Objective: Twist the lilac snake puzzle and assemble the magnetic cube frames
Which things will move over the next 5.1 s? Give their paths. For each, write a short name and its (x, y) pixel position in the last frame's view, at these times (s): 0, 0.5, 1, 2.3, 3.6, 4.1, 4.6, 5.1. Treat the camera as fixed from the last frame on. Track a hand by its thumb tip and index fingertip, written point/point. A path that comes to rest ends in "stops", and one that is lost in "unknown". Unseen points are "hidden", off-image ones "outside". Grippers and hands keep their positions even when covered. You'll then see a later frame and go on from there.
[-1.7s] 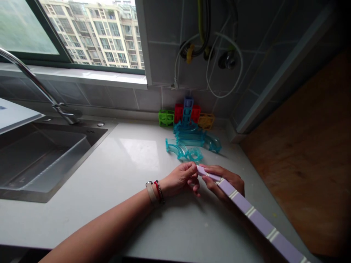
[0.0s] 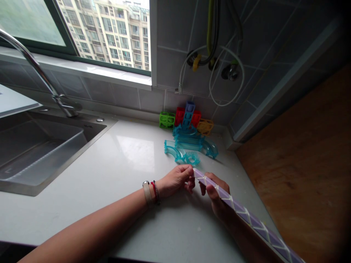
lilac snake puzzle: (239, 209) (241, 210) (236, 214) (240, 213) (238, 208) outside outside (107, 176)
left hand: (193, 168)/(190, 179) (195, 171)/(191, 181) (195, 168)/(193, 187) (192, 163)/(186, 193) (203, 184)/(185, 198) (248, 262)/(250, 254) outside/(226, 256) (78, 176)/(75, 175)
right hand: (208, 186)/(202, 190) (204, 184)/(202, 192) (203, 188)/(198, 187) (201, 186)/(206, 192) (204, 174)/(208, 184) (206, 197)/(203, 195) (196, 184)/(199, 177) (192, 176)/(195, 173)

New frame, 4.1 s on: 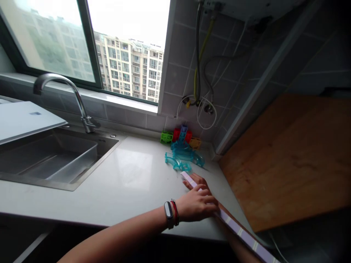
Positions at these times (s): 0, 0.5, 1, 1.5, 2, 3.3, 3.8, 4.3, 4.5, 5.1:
lilac snake puzzle: (224, 215) (234, 242) (135, 171) (121, 171) (129, 170) (126, 165) stops
left hand: (218, 217)/(220, 215) (203, 220)/(207, 214) (116, 173)/(113, 173) (128, 162)/(125, 158) (138, 163)/(133, 158) unknown
right hand: (197, 191)/(195, 191) (190, 183)/(192, 179) (187, 180)/(189, 178) (188, 177)/(190, 177) (189, 176)/(191, 180) (189, 179)/(189, 184) unknown

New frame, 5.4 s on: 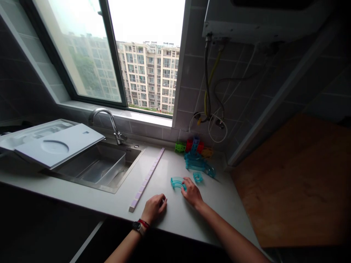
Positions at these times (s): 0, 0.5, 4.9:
teal curved track piece: (178, 182) (178, 193) (178, 193)
teal curved track piece: (178, 184) (180, 195) (180, 195)
left hand: (165, 199)/(164, 203) (169, 204)/(167, 189) (168, 206)/(170, 192)
right hand: (183, 186)/(181, 183) (192, 213)/(191, 202) unknown

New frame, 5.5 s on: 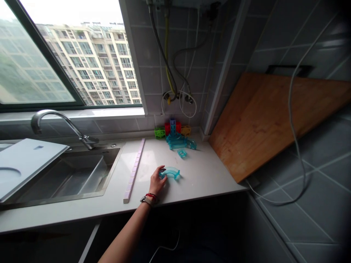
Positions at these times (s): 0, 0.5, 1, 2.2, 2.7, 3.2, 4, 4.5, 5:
teal curved track piece: (171, 172) (172, 164) (171, 164) (165, 167) stops
teal curved track piece: (171, 175) (171, 175) (174, 172) (188, 166) stops
black earbud case: hidden (212, 208) hidden (201, 181) (189, 191) (189, 195) (187, 202) (183, 199) (185, 195)
left hand: (165, 176)/(164, 167) (167, 168)/(165, 163) (167, 168)/(164, 165) (161, 173)/(161, 161) (194, 195)/(192, 194) (192, 199)/(188, 195) (183, 194)/(186, 193) (180, 194)/(182, 191) (182, 186)/(187, 186)

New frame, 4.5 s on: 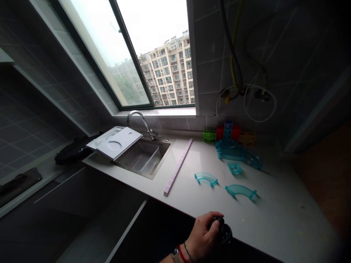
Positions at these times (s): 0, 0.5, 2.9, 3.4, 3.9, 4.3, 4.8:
black earbud case: (222, 232) (227, 231) (207, 241) (214, 244) (224, 242) (256, 243) (299, 213)
left hand: (219, 223)/(224, 219) (224, 217)/(233, 220) (194, 241)/(199, 234) (201, 242)/(210, 241) (214, 250)/(221, 239) (250, 257)/(254, 240) (217, 208)/(222, 206)

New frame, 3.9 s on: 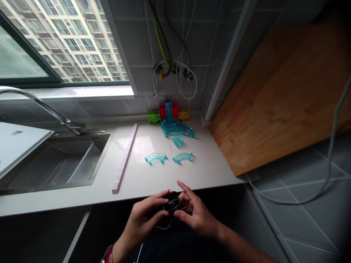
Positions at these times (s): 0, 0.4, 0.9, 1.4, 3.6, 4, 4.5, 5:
teal curved track piece: (156, 156) (156, 156) (156, 156) (157, 157) (141, 152) stops
teal curved track piece: (183, 156) (183, 156) (183, 156) (178, 158) (147, 145) stops
black earbud case: (173, 202) (193, 189) (212, 158) stops
teal straight track piece: hidden hidden hidden hidden hidden (171, 132) (162, 129) (155, 172)
teal straight track piece: hidden hidden hidden hidden hidden (172, 134) (163, 131) (158, 172)
left hand: (165, 214)/(169, 203) (189, 200)/(190, 188) (167, 180)/(170, 177) (153, 162)/(156, 153) (146, 158)/(143, 149) (148, 160)/(144, 149) (148, 160)/(143, 149) (153, 171)/(150, 162)
right hand: (177, 215)/(176, 185) (197, 187)/(193, 179) (218, 155)/(213, 152) (180, 164)/(176, 157) (151, 140)/(153, 137) (165, 132)/(167, 128) (163, 133)/(162, 134) (155, 166)/(159, 168)

